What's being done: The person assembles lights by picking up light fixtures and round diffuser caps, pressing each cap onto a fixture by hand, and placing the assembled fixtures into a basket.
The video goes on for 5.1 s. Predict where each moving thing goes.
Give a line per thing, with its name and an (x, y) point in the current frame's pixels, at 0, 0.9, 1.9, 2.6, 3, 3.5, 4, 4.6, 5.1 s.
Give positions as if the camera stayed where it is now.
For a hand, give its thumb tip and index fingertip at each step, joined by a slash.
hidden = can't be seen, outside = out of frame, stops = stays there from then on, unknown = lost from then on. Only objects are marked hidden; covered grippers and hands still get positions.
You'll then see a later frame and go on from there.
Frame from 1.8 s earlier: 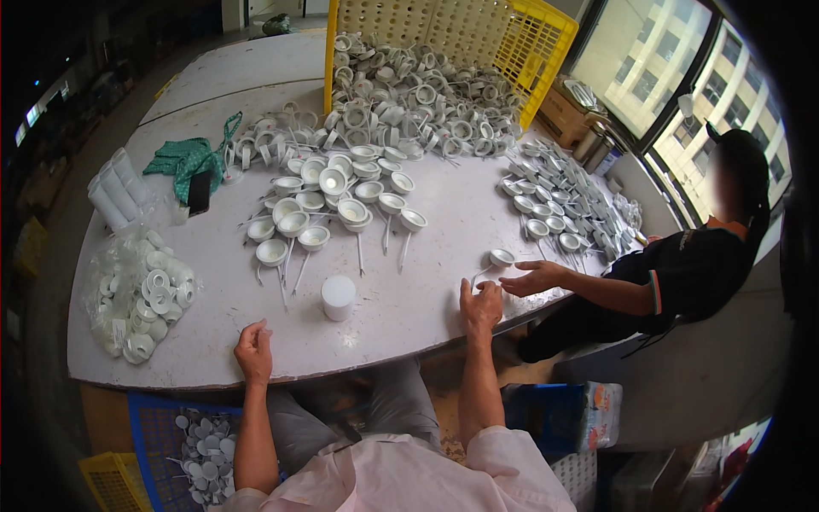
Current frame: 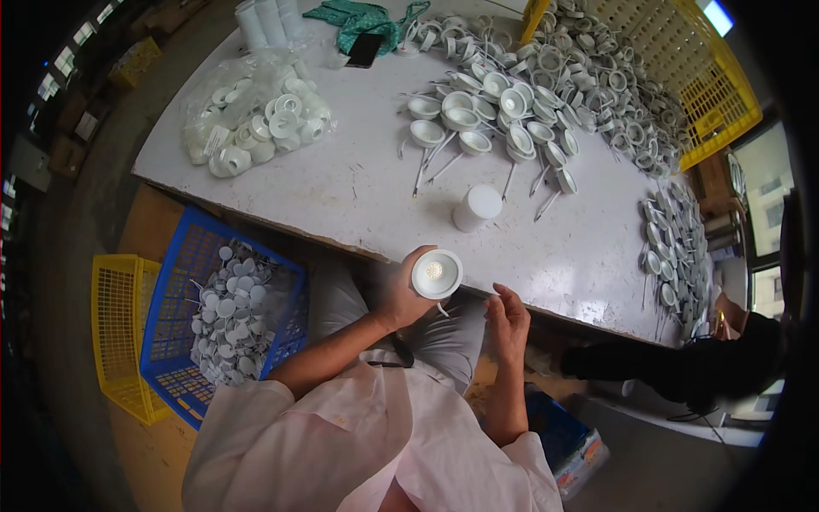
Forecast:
round white light fixture with wire: (436, 274) (422, 266) (425, 272) (422, 275) (416, 276) (351, 263) hidden hidden hidden
round white diffuser cap: (484, 201) (482, 202) (436, 274) (409, 275) (405, 277) (336, 265) hidden hidden hidden
left hand: (446, 293)/(432, 249) (424, 288)/(401, 245) (428, 298)/(409, 245) (416, 283)/(411, 252) (408, 284)/(405, 255) (339, 278)/(324, 249) (235, 316)/(216, 308) (341, 265)/(345, 252) (400, 247)/(405, 236)
right hand: (486, 302)/(487, 290) (505, 200)/(504, 212) (455, 271)/(455, 274) (426, 271)/(439, 275) (417, 273)/(429, 280) (421, 272)/(427, 273) (448, 273)/(449, 273) (501, 271)/(507, 266) (531, 241)/(534, 239)

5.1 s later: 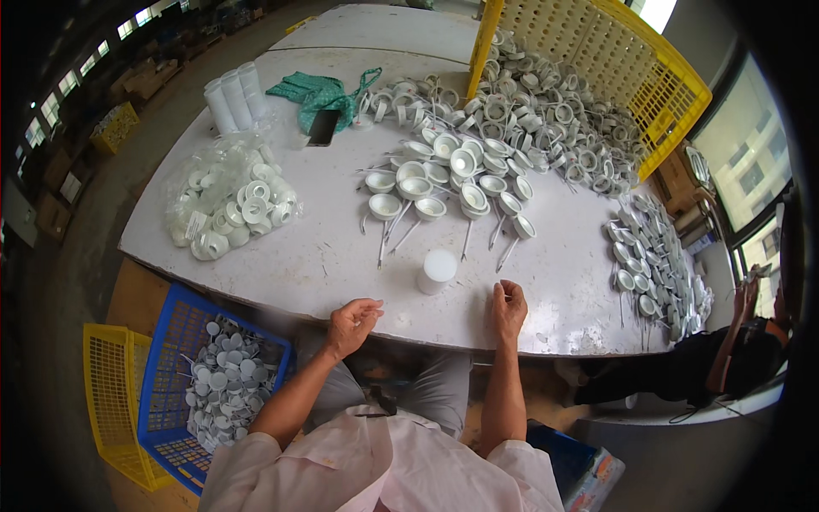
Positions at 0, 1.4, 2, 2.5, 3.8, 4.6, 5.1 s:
round white light fixture with wire: hidden hidden (602, 304) (570, 303) hidden (392, 332) (400, 330)
round white diffuser cap: (440, 265) (440, 265) (440, 265) (440, 265) (441, 264) (467, 280) (446, 329)
left hand: (371, 315)/(375, 303) (358, 292)/(362, 280) (357, 290)/(361, 278) (365, 302)/(370, 295) unknown
right hand: (496, 288)/(499, 286) (481, 295)/(487, 291) (546, 307)/(555, 310) (553, 321)/(558, 327) (459, 260)/(462, 272) (478, 286)/(479, 284) (447, 331)/(447, 321)

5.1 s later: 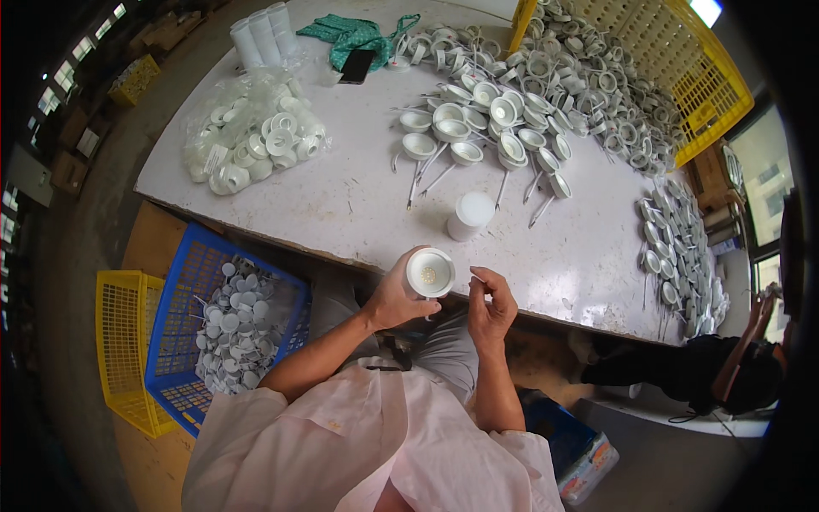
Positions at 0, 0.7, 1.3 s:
round white diffuser cap: (477, 278) (427, 276) (419, 281)
left hand: (438, 302)/(431, 253) (423, 276)/(426, 256) (409, 275)/(417, 263)
right hand: (476, 282)/(477, 271) (439, 304)/(430, 284) (432, 306)/(424, 292)

